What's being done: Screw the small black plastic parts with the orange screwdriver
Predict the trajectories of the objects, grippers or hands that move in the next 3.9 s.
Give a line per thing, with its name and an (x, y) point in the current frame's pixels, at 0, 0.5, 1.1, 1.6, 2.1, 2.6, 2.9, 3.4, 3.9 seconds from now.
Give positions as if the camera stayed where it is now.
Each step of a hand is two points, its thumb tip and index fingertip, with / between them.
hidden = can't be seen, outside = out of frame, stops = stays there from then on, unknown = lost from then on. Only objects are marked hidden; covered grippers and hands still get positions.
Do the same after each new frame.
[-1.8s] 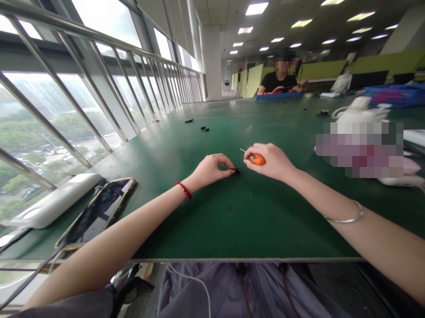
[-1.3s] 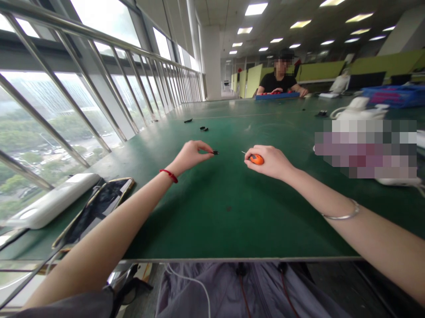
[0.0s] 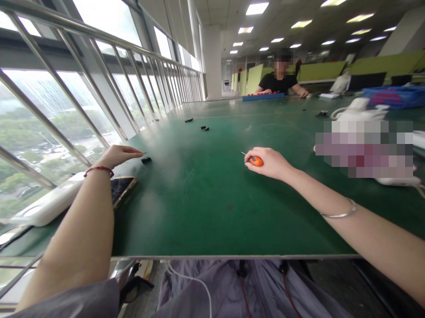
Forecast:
orange screwdriver: (254, 160) (254, 161) (254, 161) (253, 162) (252, 162) (256, 155) (260, 154) (270, 149) (267, 150)
small black plastic part: (147, 161) (147, 160) (147, 159) (148, 159) (153, 156) (232, 163) (236, 168) stops
left hand: (147, 156)/(141, 156) (147, 160)/(142, 160) (148, 160)/(141, 160) (148, 161)/(141, 161) (154, 159)/(148, 158) (229, 165)/(229, 164) (234, 171)/(234, 169) stops
right hand: (248, 165)/(248, 165) (247, 166)/(247, 165) (247, 167)/(246, 166) (247, 168)/(246, 166) (246, 168)/(246, 166) (248, 157)/(248, 153) (248, 153)/(257, 156) (258, 144)/(270, 153) (255, 147)/(266, 156)

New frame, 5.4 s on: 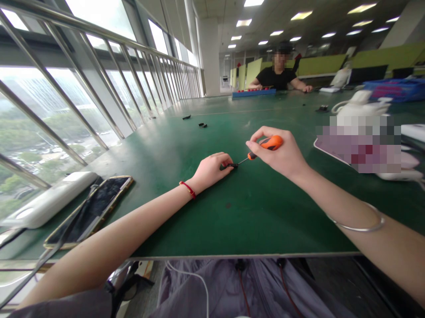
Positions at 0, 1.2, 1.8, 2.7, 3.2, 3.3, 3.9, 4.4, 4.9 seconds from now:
right hand: (249, 146)/(254, 149) (245, 148)/(250, 140) (250, 147)/(250, 131) (245, 151)/(249, 133) (244, 150)/(248, 143) (244, 151)/(247, 148) (246, 152)/(249, 132) (244, 152)/(247, 142) (244, 151)/(245, 146)

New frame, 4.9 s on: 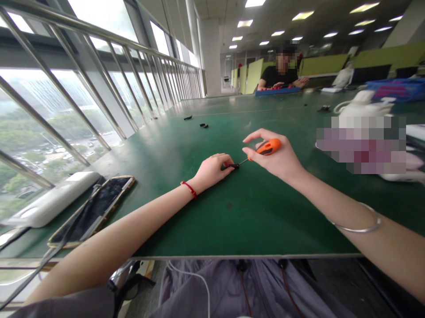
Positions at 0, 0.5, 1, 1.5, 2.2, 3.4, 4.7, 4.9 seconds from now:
orange screwdriver: (262, 150) (259, 145) (262, 144) (263, 147) (257, 143) (258, 141) (263, 150) (262, 146)
right hand: (245, 152)/(247, 146) (246, 153)/(247, 138) (248, 153)/(251, 134) (247, 152)/(251, 133) (246, 154)/(248, 136) (246, 152)/(251, 130) (245, 152)/(249, 140) (247, 150)/(249, 141)

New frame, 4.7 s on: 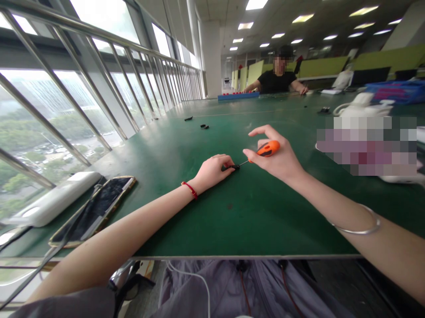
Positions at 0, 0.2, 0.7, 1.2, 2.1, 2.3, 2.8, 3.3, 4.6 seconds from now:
orange screwdriver: (263, 151) (262, 147) (260, 142) (264, 146) (264, 151) (259, 143) (266, 151) (257, 142) (266, 148)
right hand: (245, 153)/(249, 141) (248, 151)/(249, 142) (247, 153)/(251, 134) (247, 153)/(250, 137) (246, 151)/(249, 148) (247, 152)/(251, 134) (245, 151)/(249, 144) (247, 153)/(248, 139) (252, 149)/(256, 155)

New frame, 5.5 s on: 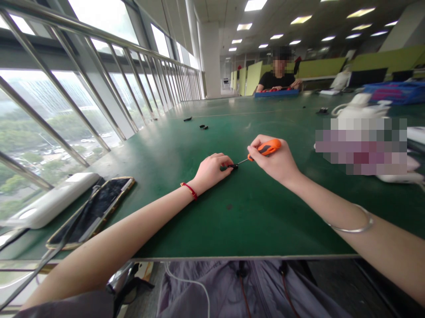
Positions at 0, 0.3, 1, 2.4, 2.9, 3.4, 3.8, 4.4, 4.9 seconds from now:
right hand: (248, 150)/(253, 156) (248, 151)/(252, 157) (248, 152)/(250, 145) (246, 154)/(247, 147) (246, 154)/(249, 141) (245, 153)/(247, 150) (247, 153)/(248, 143) stops

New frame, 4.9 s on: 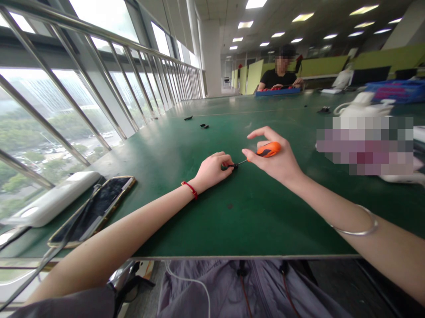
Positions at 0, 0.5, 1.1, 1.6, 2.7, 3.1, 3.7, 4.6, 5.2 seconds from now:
orange screwdriver: (264, 152) (264, 151) (250, 162) (249, 164) (249, 164) (251, 158) (248, 166) stops
small black plastic part: (236, 166) (235, 167) (236, 167) (236, 167) (236, 167) (237, 171) (160, 147) (144, 156) (144, 155)
left hand: (231, 169)/(232, 169) (230, 169)/(231, 168) (231, 168)/(232, 168) (233, 169)/(234, 170) (236, 170)/(235, 169) (235, 175)/(235, 175) (163, 150)/(159, 151) (147, 155)/(140, 155) (145, 156)/(139, 155)
right hand: (245, 153)/(249, 143) (247, 148)/(249, 152) (245, 167)/(242, 165) (242, 169)/(240, 167) (241, 169)/(240, 168) (241, 163)/(242, 162) (242, 174)/(241, 169) stops

